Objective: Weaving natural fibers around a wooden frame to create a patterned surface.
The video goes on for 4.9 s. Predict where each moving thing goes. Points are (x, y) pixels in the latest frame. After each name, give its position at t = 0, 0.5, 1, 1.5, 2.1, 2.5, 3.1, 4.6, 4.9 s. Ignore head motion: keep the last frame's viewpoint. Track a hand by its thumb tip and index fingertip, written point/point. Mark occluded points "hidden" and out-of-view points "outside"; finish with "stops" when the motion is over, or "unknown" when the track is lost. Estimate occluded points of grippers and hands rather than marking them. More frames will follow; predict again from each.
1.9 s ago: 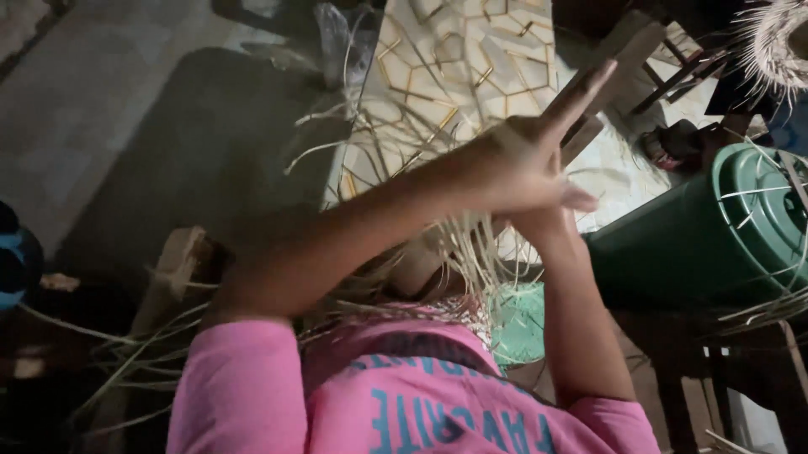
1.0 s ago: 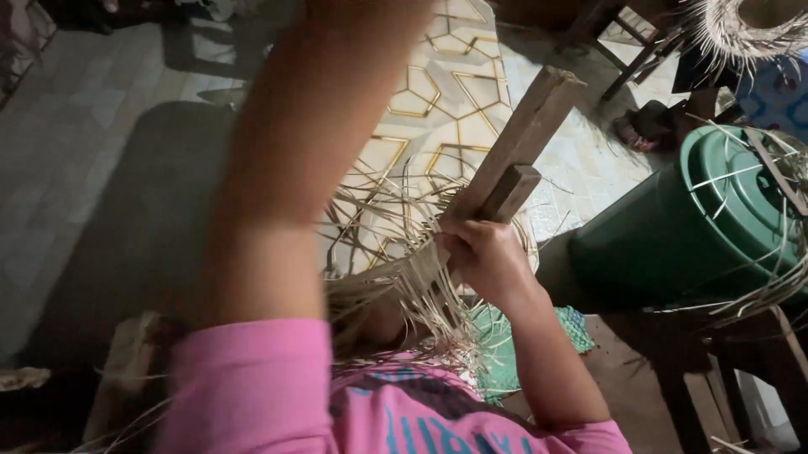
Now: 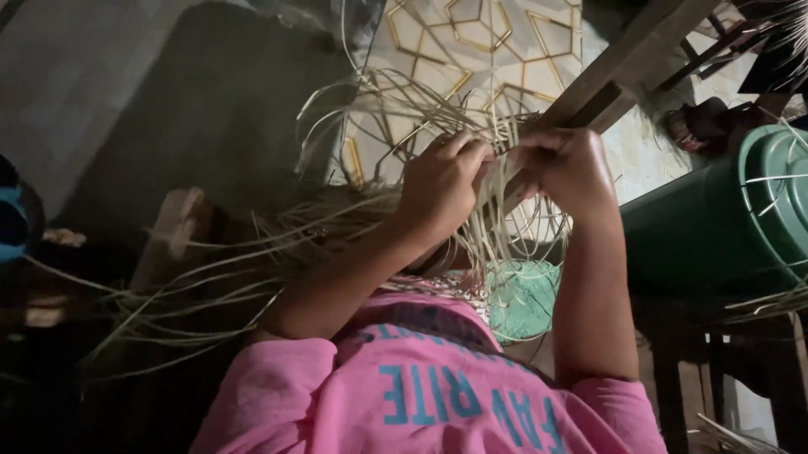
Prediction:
left hand: (485, 162)/(483, 160) (472, 159)/(473, 153) (484, 158)/(489, 155) (489, 167)/(483, 180) (488, 167)/(488, 143) (484, 167)/(478, 132) (480, 170)/(477, 140) (488, 170)/(493, 158) (498, 172)/(496, 165)
right hand: (525, 156)/(520, 144) (525, 154)/(522, 148) (528, 159)/(529, 154) (528, 159)/(526, 153) (511, 162)/(496, 153) (502, 153)/(503, 148) (531, 209)/(552, 196) (512, 201)/(512, 197) (554, 214)/(548, 187)

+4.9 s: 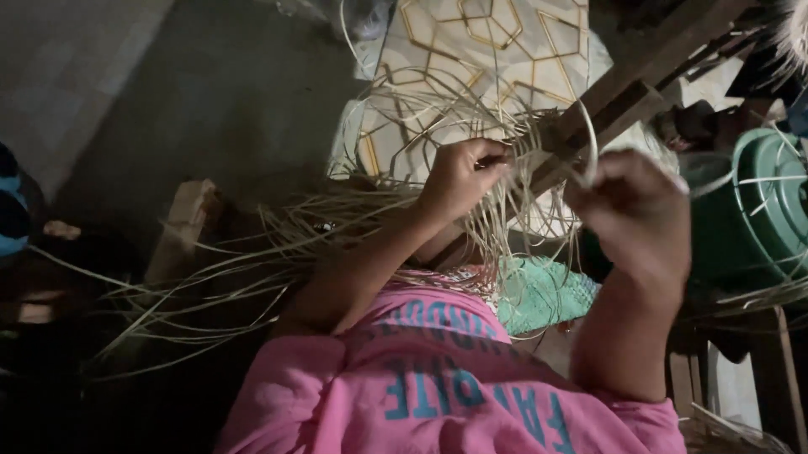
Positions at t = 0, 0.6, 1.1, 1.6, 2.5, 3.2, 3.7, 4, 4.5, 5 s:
left hand: (511, 167)/(508, 160) (506, 160)/(503, 148) (509, 157)/(504, 150) (509, 161)/(506, 157) (520, 162)/(508, 162) (520, 160)/(505, 171) (524, 157)/(502, 164) (522, 161)/(498, 165) (512, 159)/(499, 163) (525, 160)/(511, 161)
right hand: (573, 211)/(568, 183) (516, 174)/(519, 180) (541, 137)/(546, 127) (524, 186)/(525, 176) (545, 145)/(549, 147) (531, 208)/(538, 198) (540, 188)/(537, 178) (529, 188)/(532, 191) (533, 179)/(531, 186) (539, 140)/(546, 160)

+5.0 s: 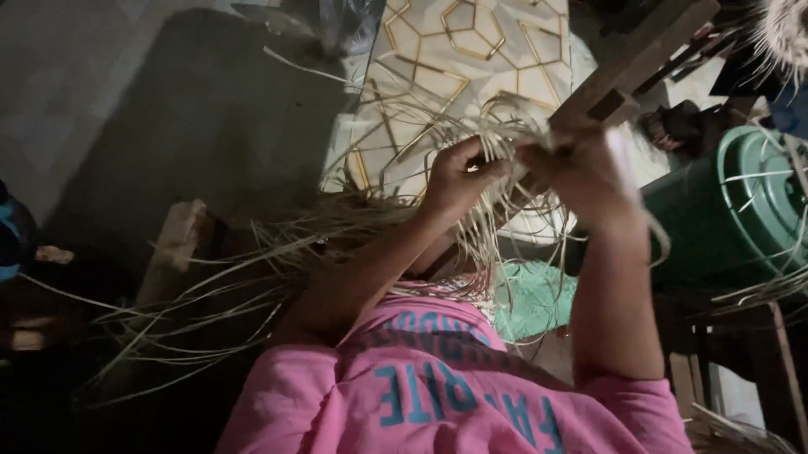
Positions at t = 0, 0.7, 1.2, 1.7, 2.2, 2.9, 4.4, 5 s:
bunch of pale, partly woven fiber strands: (495, 192) (490, 197) (495, 205) (500, 191) (497, 198) (500, 195) (490, 185) (484, 176)
left hand: (510, 167)/(496, 169) (504, 167)/(498, 169) (511, 171)/(505, 165) (511, 166)/(506, 152) (519, 164)/(501, 173) (517, 167)/(505, 163) outside (371, 140)/(382, 139)
right hand: (520, 147)/(529, 166) (561, 207)/(566, 186) (517, 157)/(523, 161) (527, 155)/(547, 151) (524, 143)/(537, 132) (533, 157)/(534, 154) (663, 151)/(672, 166) (640, 212)/(644, 186)

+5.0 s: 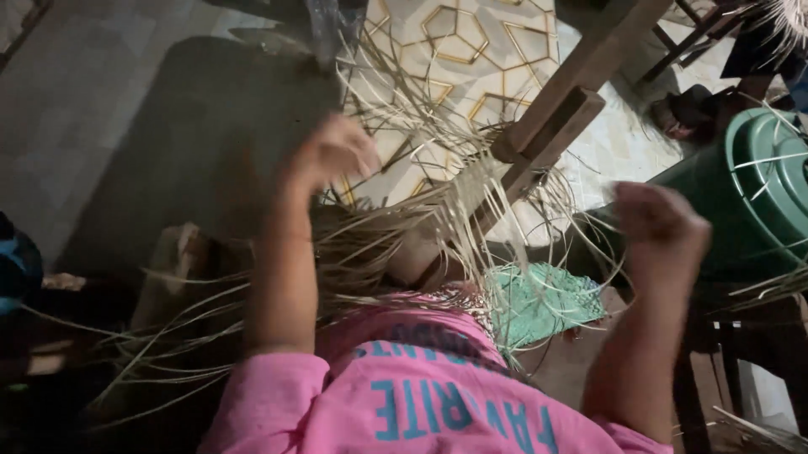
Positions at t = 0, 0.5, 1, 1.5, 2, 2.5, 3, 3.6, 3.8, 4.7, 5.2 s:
bunch of pale, partly woven fiber strands: (465, 192) (466, 194) (471, 197) (464, 197) (475, 204) (471, 208) (472, 213) (471, 230) (466, 217) (470, 217) (477, 210)
left hand: (353, 162)/(363, 161) (411, 200)/(432, 187) (423, 199)/(434, 199) (381, 223)/(398, 201) (490, 157)/(494, 151) (475, 155)/(476, 156) (468, 165)/(475, 160) (481, 184)/(471, 184) (472, 174)/(466, 175) (477, 198)/(451, 188) (501, 175)/(470, 184)
right hand: (623, 219)/(624, 193) (508, 170)/(489, 165) (520, 177)/(501, 166) (518, 179)/(499, 166) (499, 180)/(487, 167) (494, 178)/(490, 167) (495, 184)/(490, 173) (509, 178)/(500, 185) (508, 177)/(501, 187) (514, 182)/(502, 178) (513, 172)/(506, 169)

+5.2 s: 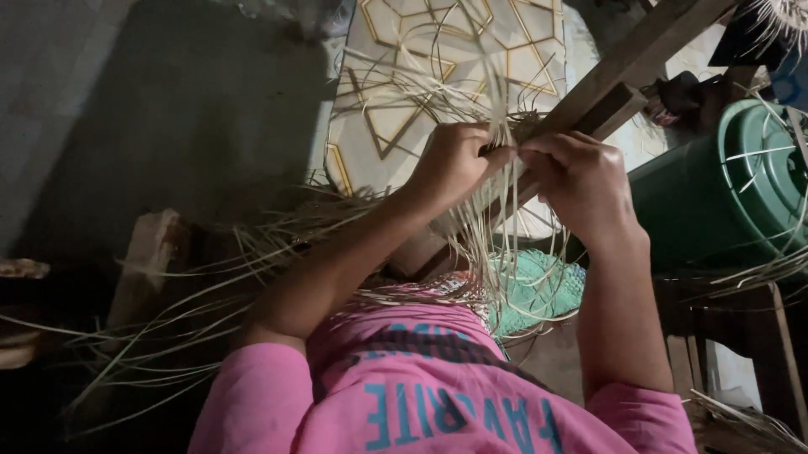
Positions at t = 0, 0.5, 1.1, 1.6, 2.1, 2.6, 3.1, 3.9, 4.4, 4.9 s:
left hand: (517, 153)/(482, 161) (514, 152)/(481, 166) (518, 167)/(519, 167) (539, 87)/(520, 93) outside/(329, 16) (472, 169)/(477, 169) (456, 165)/(459, 165) (483, 164)/(474, 156) (473, 166)/(477, 156) (487, 176)/(489, 168)
right hand: (532, 150)/(524, 147) (536, 149)/(536, 145) (539, 134)/(533, 140) (523, 170)/(520, 161) (529, 162)/(518, 150) (521, 162)/(520, 159) (522, 160)/(522, 156) (522, 162)/(523, 155) (525, 167)/(523, 159) (524, 152)/(515, 151)

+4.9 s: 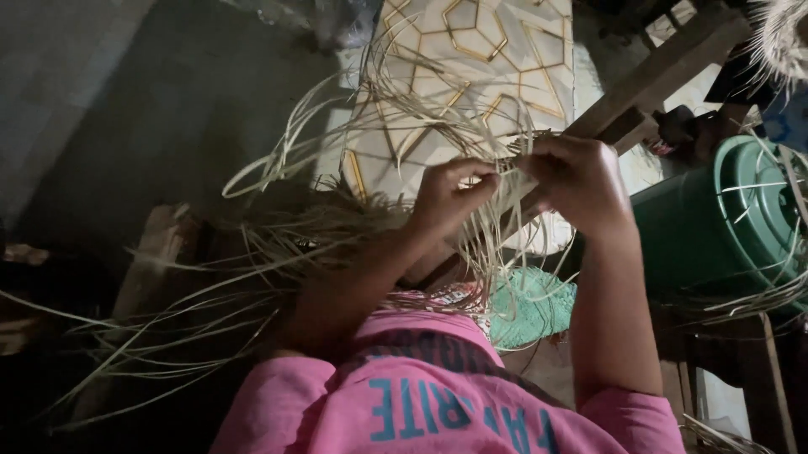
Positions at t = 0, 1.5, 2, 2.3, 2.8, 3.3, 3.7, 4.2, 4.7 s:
bunch of pale, partly woven fiber strands: (502, 195) (492, 196) (491, 207) (501, 209) (495, 208) (492, 208) (498, 205) (491, 204) (497, 200)
right hand: (533, 163)/(524, 162) (618, 220)/(620, 216) (512, 200)/(513, 195) (515, 173)/(513, 173) (510, 165)/(508, 163) (511, 212)/(512, 189) (519, 179)/(537, 193) (519, 200)/(522, 206) (538, 161)/(538, 147)

